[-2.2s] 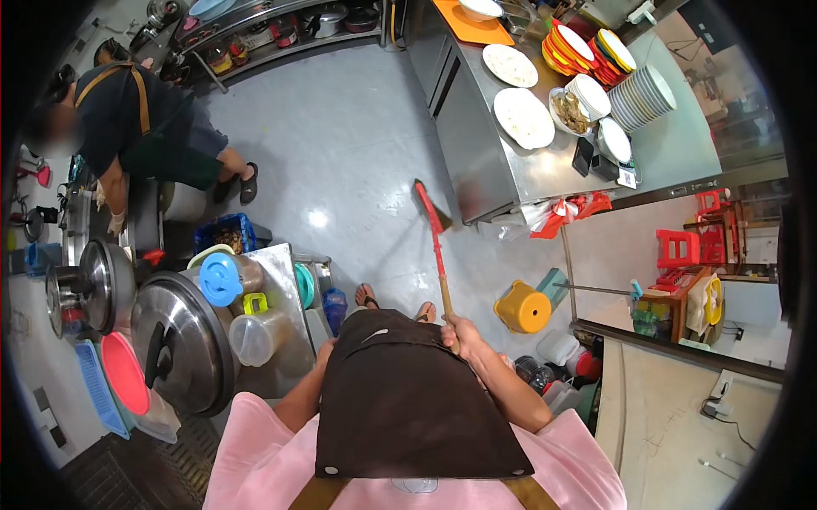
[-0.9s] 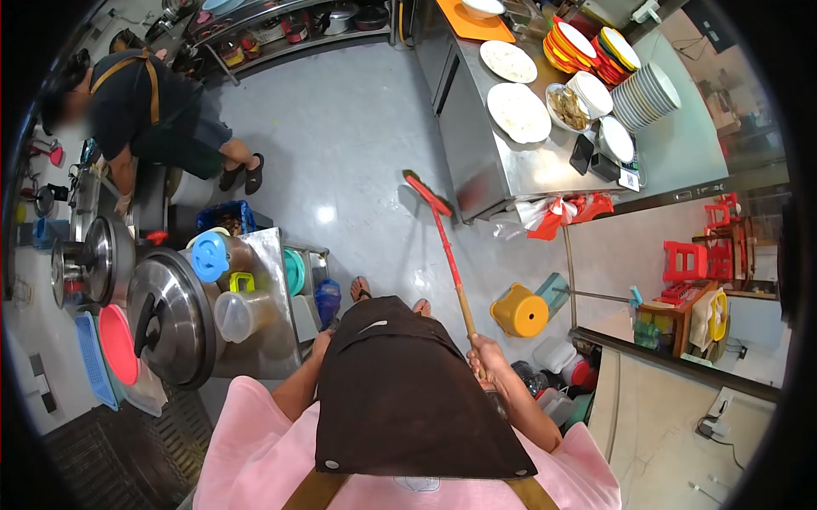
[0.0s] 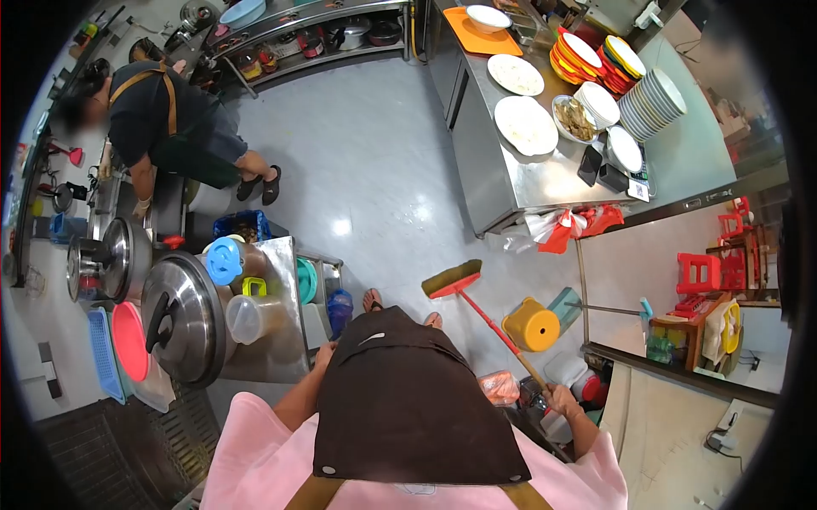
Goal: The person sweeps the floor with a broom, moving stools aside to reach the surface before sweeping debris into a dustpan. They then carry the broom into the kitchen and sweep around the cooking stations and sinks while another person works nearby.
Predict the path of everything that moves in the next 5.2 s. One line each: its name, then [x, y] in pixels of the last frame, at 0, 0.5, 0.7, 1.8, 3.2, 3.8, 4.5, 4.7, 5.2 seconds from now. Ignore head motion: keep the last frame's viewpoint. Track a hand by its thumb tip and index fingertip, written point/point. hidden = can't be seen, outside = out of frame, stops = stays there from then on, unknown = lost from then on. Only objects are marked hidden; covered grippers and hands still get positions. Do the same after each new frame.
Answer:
red broom with wooden handle: [495, 329] [445, 249] [458, 266] [419, 226] [388, 100] [397, 139] [383, 145] [356, 145] [372, 118]
left hand: [345, 346]/[338, 346] [358, 356]/[351, 352] [358, 365]/[353, 364] [355, 300]/[356, 303] [345, 221]/[347, 230] [343, 248]/[346, 257] [346, 258]/[347, 265] [348, 263]/[351, 271] [349, 249]/[351, 258]
right hand: [545, 391]/[546, 390] [501, 294]/[505, 291] [521, 311]/[524, 307] [494, 276]/[495, 275] [421, 118]/[417, 122] [409, 166]/[407, 169] [409, 173]/[409, 179] [410, 153]/[405, 162] [416, 123]/[413, 131]

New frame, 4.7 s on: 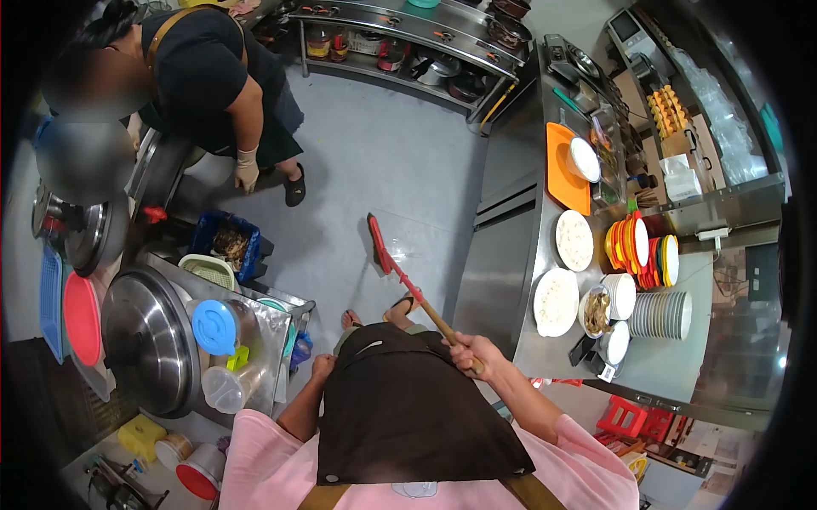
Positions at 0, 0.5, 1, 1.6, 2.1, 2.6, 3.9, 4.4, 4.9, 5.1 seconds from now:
red broom with wooden handle: [410, 287] [437, 253] [493, 179] [492, 124] [496, 88] [487, 84] [491, 91] [475, 83] [459, 90] [450, 78]
left hand: [337, 355]/[335, 360] [343, 347]/[342, 355] [374, 278]/[370, 285] [390, 226]/[386, 231] [399, 133]/[399, 144] [402, 153]/[401, 161] [409, 138]/[407, 146] [384, 172]/[384, 178] [399, 151]/[396, 160] [384, 171]/[383, 179]
right hand: [458, 333]/[450, 341] [476, 291]/[470, 299] [522, 225]/[516, 227] [511, 156]/[512, 159] [501, 114]/[501, 118] [521, 114]/[521, 117] [509, 117]/[509, 123] [526, 106]/[517, 110] [495, 108]/[489, 112] [503, 98]/[496, 101]

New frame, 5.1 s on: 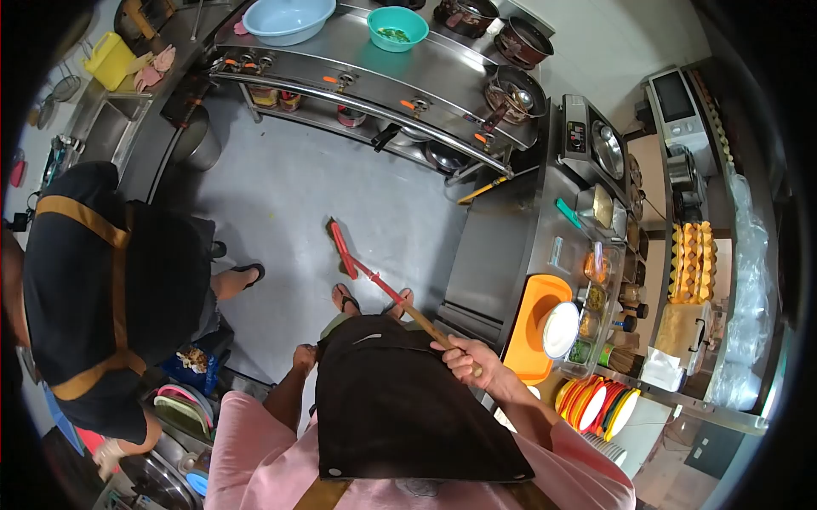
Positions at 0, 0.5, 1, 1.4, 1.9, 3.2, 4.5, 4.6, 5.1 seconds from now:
red broom with wooden handle: [386, 288] [424, 232] [386, 290] [405, 299] [314, 347] [115, 314] [159, 300] [176, 300] [183, 351]
left hand: [318, 346]/[317, 351] [321, 341]/[322, 344] [324, 352]/[326, 361] [337, 356]/[338, 358] [366, 409]/[372, 410] [304, 363]/[310, 360] [280, 364]/[287, 359] [283, 365]/[290, 360] [278, 368]/[283, 363]
right hand: [453, 338]/[440, 345] [431, 276]/[430, 288] [459, 336]/[456, 347] [461, 325]/[466, 329] [390, 342]/[396, 341] [129, 307]/[134, 304] [173, 257]/[178, 248] [186, 249]/[193, 240] [190, 293]/[192, 286]

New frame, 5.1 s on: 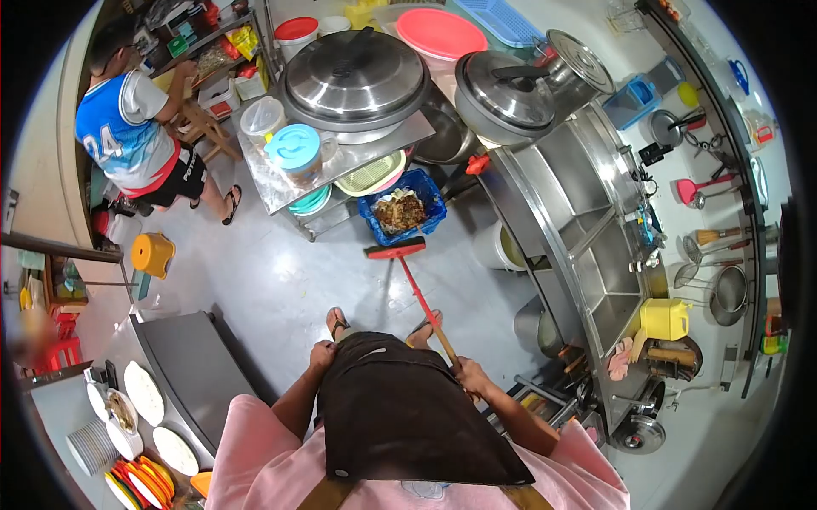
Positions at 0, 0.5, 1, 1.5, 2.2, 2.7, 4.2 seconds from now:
red broom with wooden handle: [420, 297] [380, 306] [375, 305] [374, 300] [435, 303] [461, 346] [541, 322]
left hand: [336, 345]/[335, 347] [331, 347]/[331, 347] [317, 366]/[317, 368] [320, 359]/[319, 360] [330, 353]/[328, 355] [336, 345]/[335, 348] [411, 303]/[411, 307]
right hand: [454, 372]/[457, 373] [448, 360]/[448, 361] [426, 345]/[432, 353] [427, 353]/[430, 362] [471, 366]/[473, 373] [508, 403]/[505, 407] [529, 337]/[524, 341]

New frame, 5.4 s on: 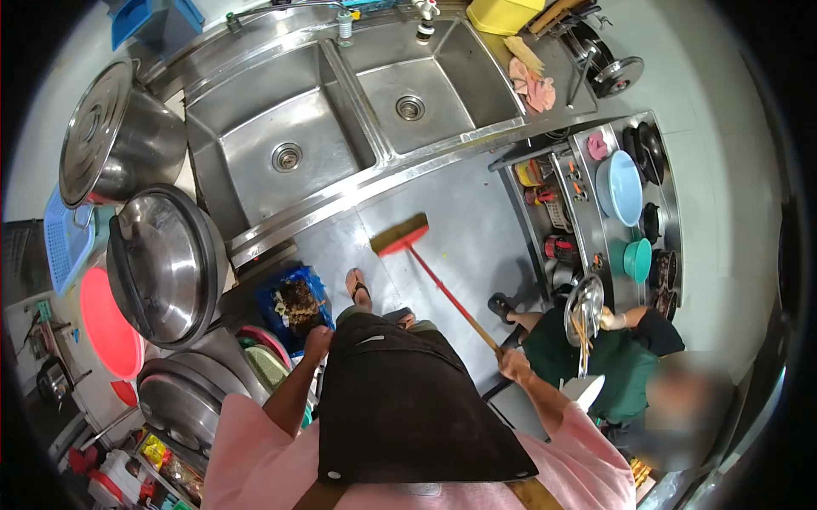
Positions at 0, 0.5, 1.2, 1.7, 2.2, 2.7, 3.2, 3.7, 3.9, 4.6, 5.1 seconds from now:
red broom with wooden handle: [447, 293] [474, 293] [451, 331] [457, 370] [463, 393] [499, 391] [564, 329] [551, 370] [566, 359] [586, 318] [597, 339]
left hand: [332, 330]/[331, 336] [342, 327]/[339, 331] [347, 310]/[341, 310] [347, 317]/[340, 316] [350, 313]/[343, 312] [367, 311]/[361, 315] [420, 322]/[416, 319] [519, 328]/[510, 325] [534, 327]/[526, 324] [529, 311]/[521, 310] [531, 352]/[525, 354]
right hand: [497, 359]/[500, 354] [497, 372]/[497, 372] [458, 401]/[454, 402] [467, 447]/[465, 446] [461, 459]/[461, 460] [473, 444]/[463, 448] [538, 358]/[530, 359] [537, 423]/[529, 423] [547, 410]/[541, 411] [576, 369]/[570, 368] [602, 376]/[598, 383]

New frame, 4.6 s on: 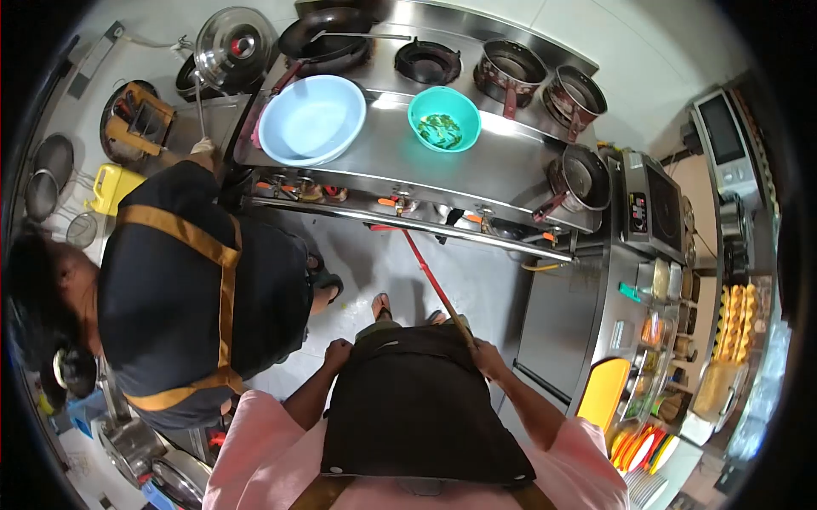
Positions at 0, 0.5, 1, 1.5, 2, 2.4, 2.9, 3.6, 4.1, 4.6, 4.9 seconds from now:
red broom with wooden handle: [430, 277] [466, 284] [481, 279] [516, 306] [483, 322] [496, 320] [450, 378] [474, 378] [489, 363] [473, 434] [471, 425]
left hand: [351, 345]/[350, 347] [404, 368]/[406, 371] [459, 383]/[459, 383] [492, 394]/[495, 392] [497, 397]/[500, 396] [504, 392]/[505, 389] [529, 403]/[530, 400] [532, 394]/[532, 390] [545, 387]/[545, 385] [539, 399]/[538, 396] [531, 406]/[530, 402]
right hand: [469, 345]/[468, 344] [532, 308]/[536, 319] [539, 293]/[541, 300] [596, 295]/[599, 296] [543, 288]/[540, 280] [550, 272]/[546, 265] [470, 330]/[465, 321] [505, 314]/[499, 305] [514, 305]/[508, 299] [504, 383]/[497, 378] [495, 384]/[492, 377]

